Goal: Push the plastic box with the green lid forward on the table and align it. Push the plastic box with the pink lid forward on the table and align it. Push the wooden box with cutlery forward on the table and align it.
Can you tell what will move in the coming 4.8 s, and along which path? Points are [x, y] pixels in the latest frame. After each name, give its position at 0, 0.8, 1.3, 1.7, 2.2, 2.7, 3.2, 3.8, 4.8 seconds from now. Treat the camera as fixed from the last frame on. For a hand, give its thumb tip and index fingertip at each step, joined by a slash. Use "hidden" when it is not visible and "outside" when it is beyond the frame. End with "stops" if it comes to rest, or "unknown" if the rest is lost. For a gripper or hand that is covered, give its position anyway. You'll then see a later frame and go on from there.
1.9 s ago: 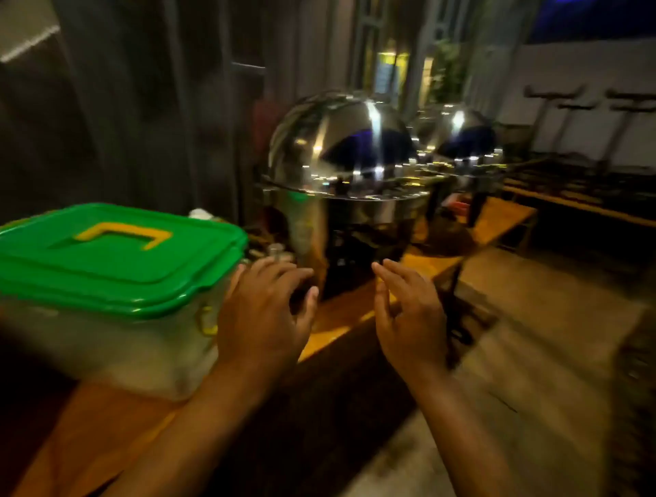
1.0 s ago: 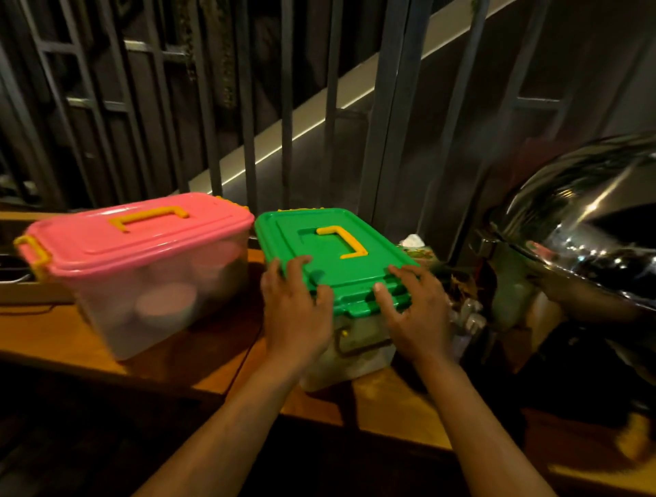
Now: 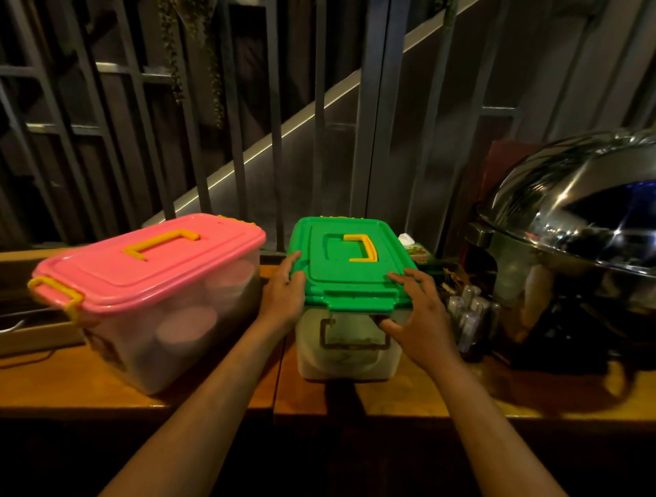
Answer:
plastic box with green lid: [350, 291] [373, 286] stops
plastic box with pink lid: [159, 290] [159, 290] [171, 288] [193, 295] [239, 290] [241, 289] [270, 288] stops
wooden box with chopsticks: [29, 307] [29, 307] [29, 307] [29, 307] [29, 307] [29, 307] [29, 307] [48, 299] [42, 310]
left hand: [297, 272]/[298, 251] [103, 316]/[110, 300] [16, 274]/[23, 258] [85, 270]/[83, 253] [158, 271]/[161, 253] [135, 279]/[134, 260] outside outside outside
right hand: [378, 320]/[390, 276] [191, 323]/[196, 288] [68, 312]/[94, 282] [149, 316]/[158, 289] [227, 303]/[232, 280] [229, 299]/[238, 277] [31, 315]/[37, 290] outside outside

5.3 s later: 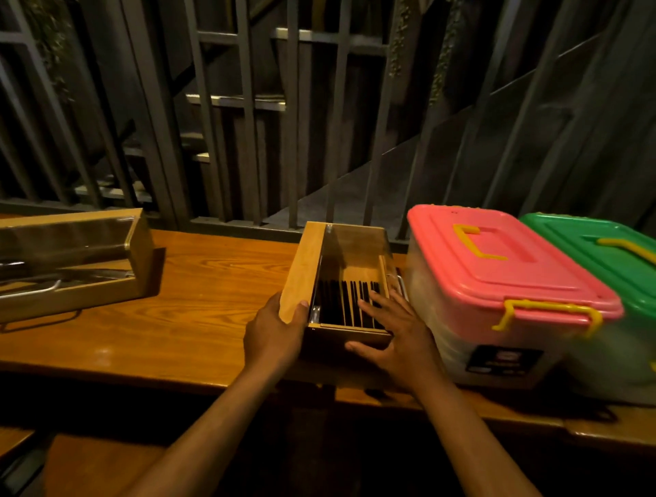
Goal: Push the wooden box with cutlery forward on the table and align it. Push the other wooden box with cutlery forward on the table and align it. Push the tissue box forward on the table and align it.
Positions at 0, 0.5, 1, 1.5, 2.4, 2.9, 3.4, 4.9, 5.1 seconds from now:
wooden box with chopsticks: [346, 297] [347, 299] [217, 264] stops
wooden box with metal spoons: [70, 263] [70, 263] [70, 263] [46, 264] [102, 279] [106, 283] [180, 281] [305, 286] [305, 286]
left hand: [303, 296]/[289, 289] [290, 309]/[283, 294] outside outside outside outside [41, 263]/[44, 251] outside outside
right hand: [349, 342]/[360, 297] [354, 336]/[366, 296] [90, 319]/[111, 283] outside outside outside [50, 305]/[84, 269] outside/[22, 246] outside

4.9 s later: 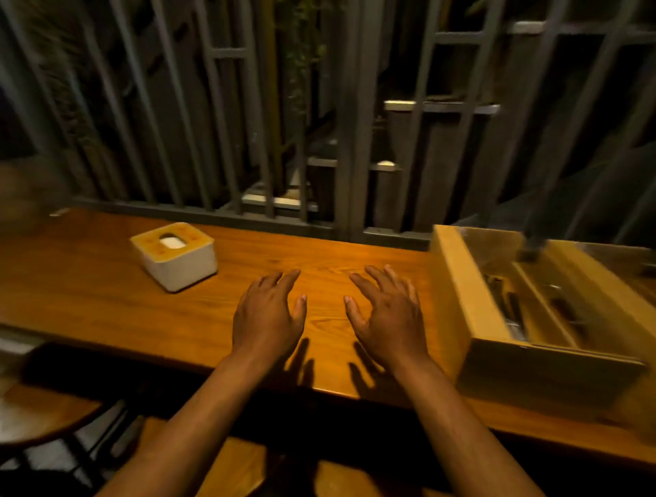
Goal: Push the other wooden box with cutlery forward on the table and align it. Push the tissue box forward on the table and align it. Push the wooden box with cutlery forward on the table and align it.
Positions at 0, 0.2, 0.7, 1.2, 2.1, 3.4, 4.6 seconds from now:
wooden box with metal spoons: [518, 318] [518, 318] [518, 318] [518, 318] [518, 318] [509, 321] [473, 281]
white tissue box with orange top: [174, 255] [174, 255] [175, 253] [237, 283] [384, 286] [393, 237] [396, 243]
left hand: [292, 293]/[284, 265] [187, 279]/[179, 257] [175, 266]/[168, 243] [223, 308]/[228, 272] [370, 302]/[378, 281] [427, 266]/[430, 246] [485, 310]/[477, 272]
right hand: [337, 296]/[341, 271] [238, 292]/[245, 270] [207, 293]/[218, 274] [250, 309]/[263, 270] [402, 317]/[399, 292] [454, 274]/[455, 250] [514, 318]/[524, 269]

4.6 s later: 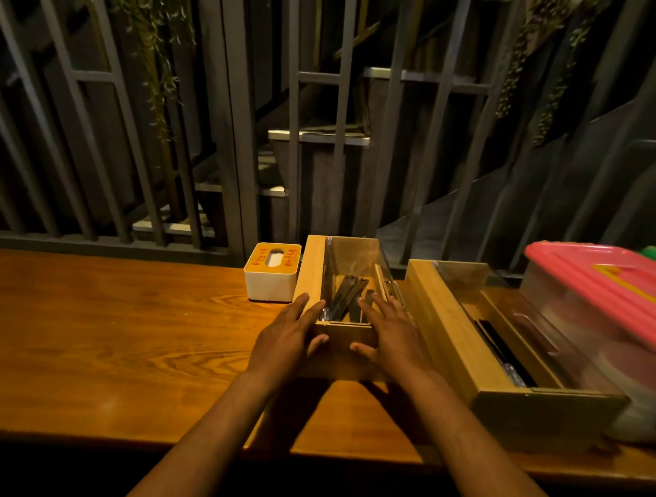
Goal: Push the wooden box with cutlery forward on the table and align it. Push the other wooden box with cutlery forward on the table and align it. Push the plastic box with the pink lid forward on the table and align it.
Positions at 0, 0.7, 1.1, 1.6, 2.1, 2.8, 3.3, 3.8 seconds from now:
plastic box with pink lid: [597, 323] [597, 323] [597, 323] [597, 323] [597, 323] [597, 323] [597, 323] [576, 319]
wooden box with chopsticks: [497, 348] [497, 348] [491, 343] [480, 347] [464, 325] [462, 315] [477, 321] [477, 321]
left hand: [326, 334]/[321, 297] [323, 334]/[322, 299] [443, 373]/[437, 336] [521, 405]/[512, 363] [470, 361]/[466, 333] [461, 338]/[455, 313] [598, 353]/[590, 321] outside
right hand: [352, 340]/[362, 291] [357, 340]/[362, 297] [488, 361]/[481, 328] [554, 413]/[554, 348] [511, 374]/[515, 323] [489, 356]/[494, 308] outside/[646, 304] outside

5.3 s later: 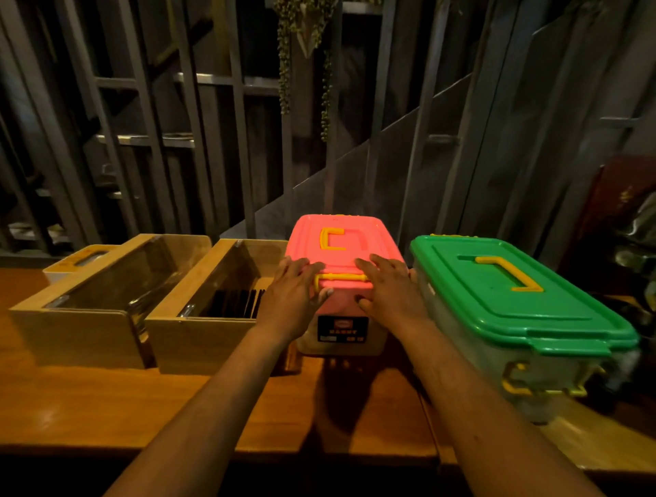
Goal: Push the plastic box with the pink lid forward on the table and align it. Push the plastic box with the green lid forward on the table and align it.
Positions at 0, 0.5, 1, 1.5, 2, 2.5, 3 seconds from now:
plastic box with green lid: [516, 316] [516, 316] [508, 318] [495, 313] [465, 290] [456, 281] [455, 280]
left hand: [330, 287]/[320, 261] [435, 320]/[421, 288] [568, 350]/[529, 318] [552, 339]/[514, 312] [498, 306]/[473, 286] [482, 292]/[461, 274] [483, 290]/[460, 272]
right hand: [357, 300]/[358, 257] [489, 305]/[492, 285] [588, 362]/[565, 309] [551, 349]/[549, 299] [507, 317]/[505, 275] [492, 303]/[493, 265] [491, 302]/[491, 264]

